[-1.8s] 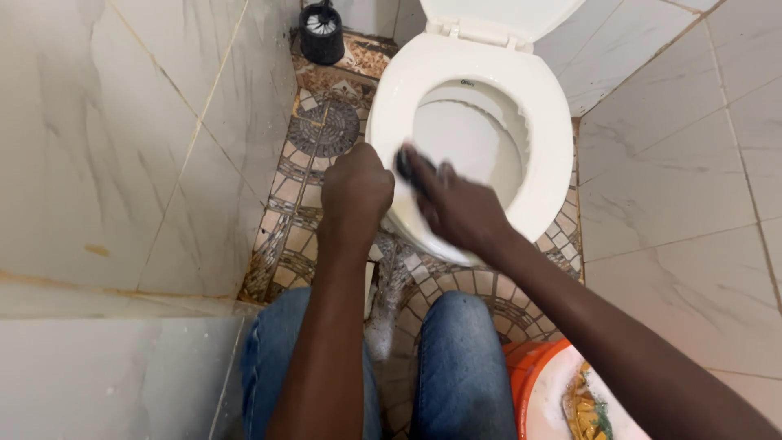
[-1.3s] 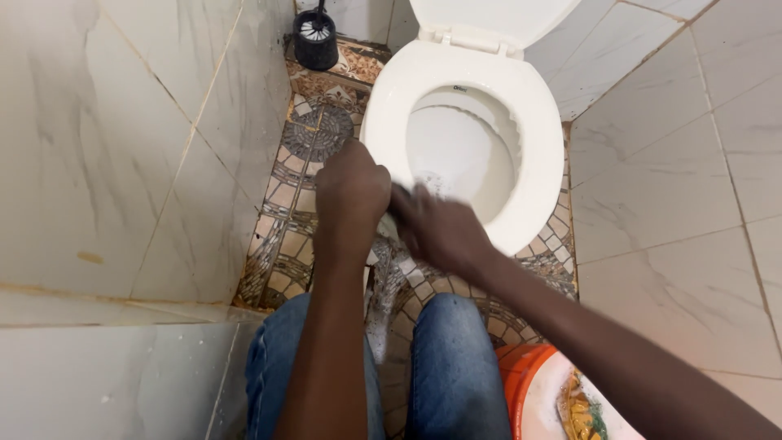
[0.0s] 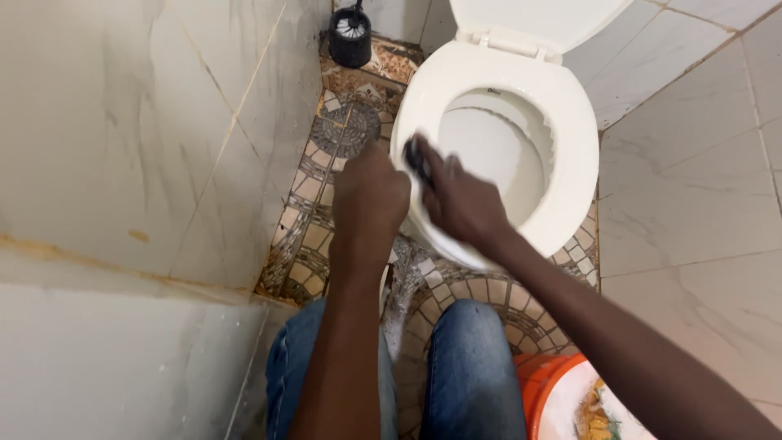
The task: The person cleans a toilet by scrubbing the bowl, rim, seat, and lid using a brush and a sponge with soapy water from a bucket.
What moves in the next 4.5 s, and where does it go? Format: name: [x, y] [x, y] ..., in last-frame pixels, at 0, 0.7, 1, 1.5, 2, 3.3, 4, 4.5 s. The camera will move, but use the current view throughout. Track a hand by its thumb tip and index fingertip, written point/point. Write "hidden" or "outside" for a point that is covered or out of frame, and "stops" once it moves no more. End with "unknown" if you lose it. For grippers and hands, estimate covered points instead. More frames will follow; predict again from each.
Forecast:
black hand scrub brush: [420, 163] [412, 175] [390, 211] [420, 196] [431, 166] [425, 158] [426, 108] [427, 74]
left hand: [394, 171]/[381, 162] [393, 167]/[376, 173] [388, 121]/[378, 128] [405, 126]/[392, 118] [407, 124]/[397, 123] [405, 111]/[394, 106] [403, 103]/[392, 93] [404, 103]/[394, 94]
right hand: [432, 188]/[431, 128] [410, 199]/[399, 152] [397, 221]/[374, 192] [423, 228]/[411, 179] [436, 194]/[432, 136] [405, 167]/[417, 155] [372, 155]/[390, 107] [418, 100]/[431, 46]

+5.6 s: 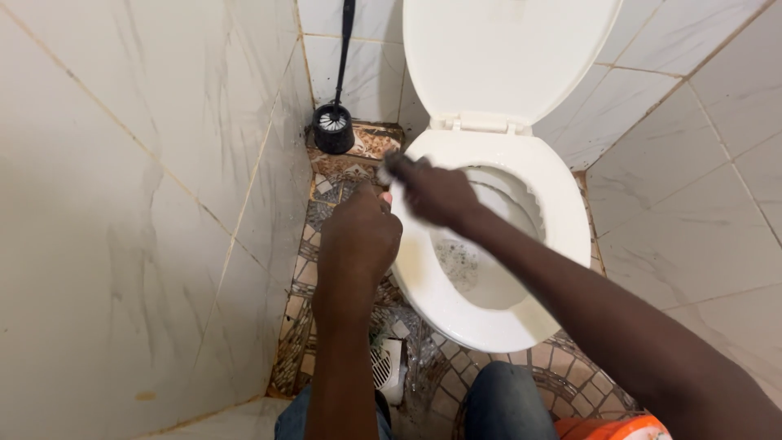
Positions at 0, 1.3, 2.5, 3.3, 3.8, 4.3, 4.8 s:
black hand scrub brush: [401, 169] [441, 143] [428, 167] [394, 179] [412, 159] [391, 204] [395, 242]
left hand: [385, 212]/[380, 210] [386, 208]/[381, 218] [391, 220]/[380, 226] [387, 213]/[379, 225] [382, 217]/[379, 217] [381, 232]/[377, 234] [381, 224]/[371, 226]
right hand: [416, 177]/[397, 152] [445, 164]/[433, 128] [439, 191]/[413, 157] [390, 212]/[392, 171] [407, 186]/[410, 132] [391, 241]/[385, 200] [394, 270]/[393, 239]

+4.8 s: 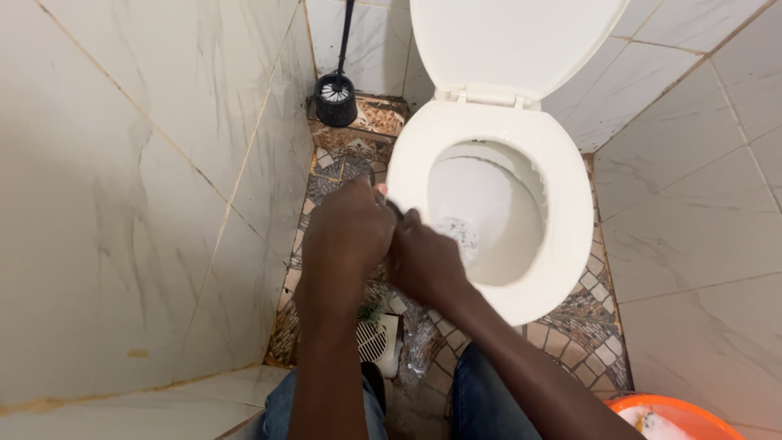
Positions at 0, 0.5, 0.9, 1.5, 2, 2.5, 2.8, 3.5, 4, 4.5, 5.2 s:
black hand scrub brush: [396, 216] [420, 219] [426, 235] [548, 257] [584, 209] [552, 206] [564, 142] [537, 101] [489, 96] [527, 85] [515, 98]
left hand: [381, 193]/[371, 196] [395, 201]/[387, 214] [398, 198]/[383, 214] [396, 210]/[385, 224] [424, 210]/[410, 228] [422, 222]/[416, 218] [445, 199]/[425, 179] [432, 191]/[388, 137] [431, 193]/[386, 138] [435, 194]/[392, 140] [438, 192]/[394, 137]
right hand: [393, 245]/[394, 213] [421, 252]/[415, 206] [431, 262]/[425, 211] [544, 276]/[539, 235] [575, 234]/[581, 185] [550, 233]/[544, 184] [554, 170]/[563, 121] [517, 129]/[541, 75] [479, 125]/[492, 71] [513, 109]/[532, 59] [506, 127]/[518, 74]

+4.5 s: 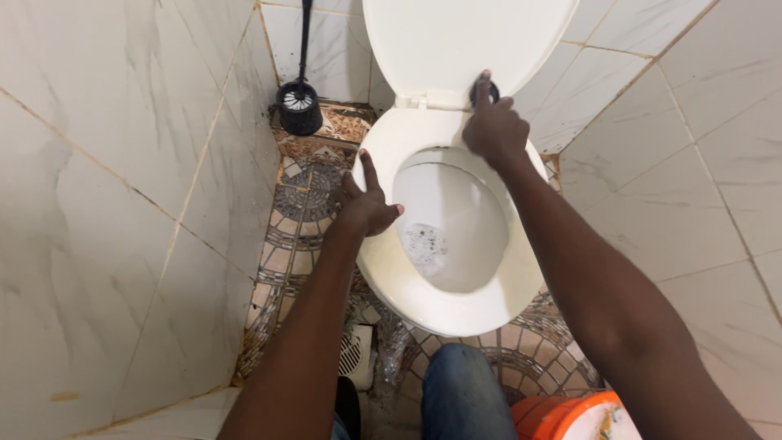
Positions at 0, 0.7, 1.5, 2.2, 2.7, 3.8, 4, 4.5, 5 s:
black hand scrub brush: [485, 97] [474, 110] [483, 113] [441, 93] [439, 89] [412, 84] [413, 85] [416, 87] [439, 81]
right hand: [474, 121]/[489, 71] [467, 138]/[476, 86] [486, 138]/[481, 96] [440, 115]/[437, 66] [436, 115]/[435, 62] [421, 112]/[396, 70] [422, 111]/[398, 70] [427, 113]/[403, 72] [443, 107]/[426, 60]

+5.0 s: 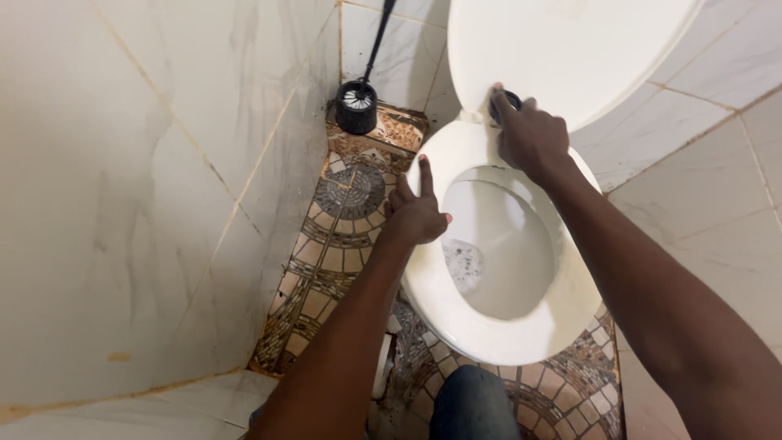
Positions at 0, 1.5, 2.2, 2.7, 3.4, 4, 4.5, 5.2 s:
black hand scrub brush: [507, 108] [572, 122] [548, 133] [564, 119] [558, 134] [487, 117] [490, 121] [563, 133]
right hand: [506, 134]/[497, 85] [559, 149]/[561, 107] [558, 163]/[561, 126] [551, 127]/[583, 107] [550, 142]/[559, 130] [476, 128]/[505, 114] [485, 138]/[514, 114] [548, 142]/[581, 133]

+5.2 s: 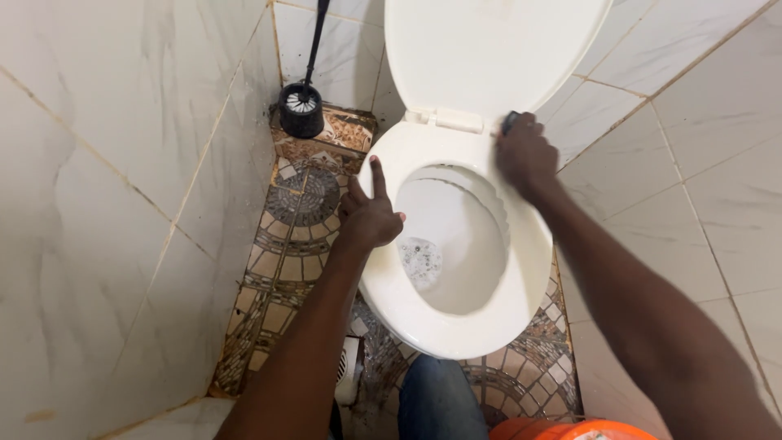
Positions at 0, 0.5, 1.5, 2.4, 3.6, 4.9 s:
black hand scrub brush: [511, 125] [446, 108] [386, 128] [482, 132] [484, 225] [498, 263]
left hand: [404, 214]/[370, 159] [404, 214]/[371, 159] [404, 214]/[366, 161] [400, 212]/[344, 170] [397, 212]/[343, 174] [388, 208]/[344, 183]
right hand: [497, 135]/[527, 124] [436, 118]/[457, 99] [386, 137]/[402, 115] [471, 142]/[490, 128] [488, 235]/[500, 211] [485, 282]/[500, 263]

